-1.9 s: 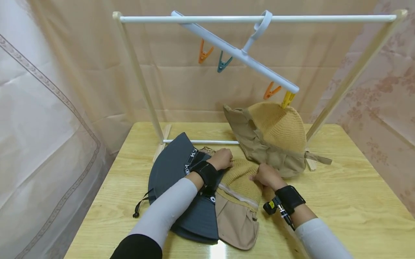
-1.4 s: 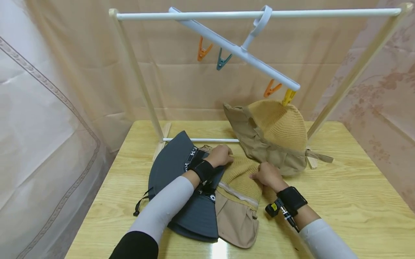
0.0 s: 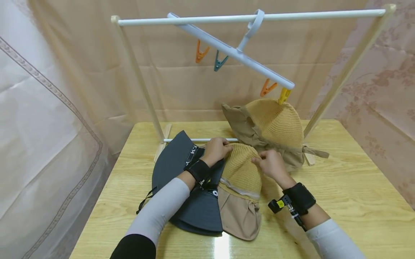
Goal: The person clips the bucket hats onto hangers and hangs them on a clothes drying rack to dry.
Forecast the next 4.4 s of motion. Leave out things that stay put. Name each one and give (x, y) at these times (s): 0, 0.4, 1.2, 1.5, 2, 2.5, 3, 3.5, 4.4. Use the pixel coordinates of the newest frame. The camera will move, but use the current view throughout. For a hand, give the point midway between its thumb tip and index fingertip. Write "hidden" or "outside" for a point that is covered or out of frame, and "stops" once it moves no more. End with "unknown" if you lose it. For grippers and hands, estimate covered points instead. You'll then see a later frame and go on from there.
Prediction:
tan bucket hat with woven crown: (239, 190) (241, 187) (244, 181) (245, 179) (246, 174) (248, 168) (253, 160) (254, 154) (256, 148)
left hand: (233, 146) (233, 143) (230, 136) (230, 134) (230, 130) (231, 124) (234, 117) (236, 113) (242, 105)
right hand: (259, 162) (257, 160) (254, 150) (254, 146) (255, 141) (257, 134) (260, 127) (261, 121) (262, 115)

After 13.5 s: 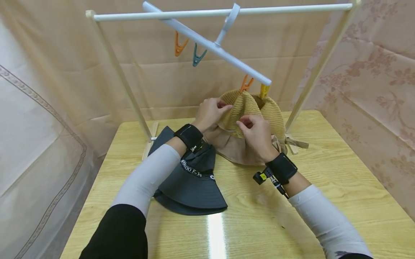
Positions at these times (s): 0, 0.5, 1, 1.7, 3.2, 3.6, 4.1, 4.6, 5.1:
left hand: (230, 106) (220, 115) (216, 122) (205, 131) (196, 148) (195, 150) (194, 150) (194, 151) (195, 153)
right hand: (239, 121) (232, 129) (227, 134) (220, 145) (211, 165) stops

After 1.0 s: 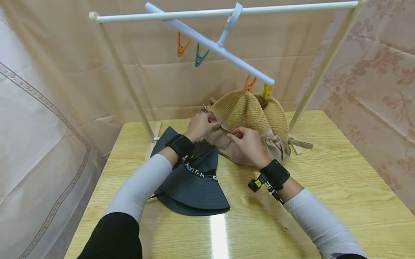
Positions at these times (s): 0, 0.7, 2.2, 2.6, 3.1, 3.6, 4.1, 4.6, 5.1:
left hand: (219, 123) (208, 132) (198, 148) (198, 150) stops
right hand: (230, 134) (222, 145) (213, 165) stops

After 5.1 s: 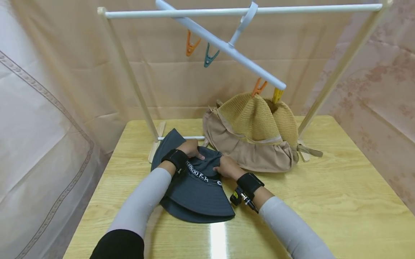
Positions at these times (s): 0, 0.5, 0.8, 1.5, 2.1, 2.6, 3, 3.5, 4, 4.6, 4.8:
dark grey bucket hat with lettered band: (195, 178) (195, 178) (195, 179) (196, 179) (198, 177) (198, 177) (199, 177) (198, 175) (199, 170) (199, 164) (200, 161)
left hand: (201, 155) (201, 155) (201, 155) (202, 152) (199, 147) (197, 144) (196, 144) (195, 140) (194, 135) (193, 128) (194, 124)
right hand: (217, 169) (216, 171) (217, 172) (218, 172) (218, 161) (219, 158) (221, 158) (221, 153) (216, 148) (216, 141) (217, 137)

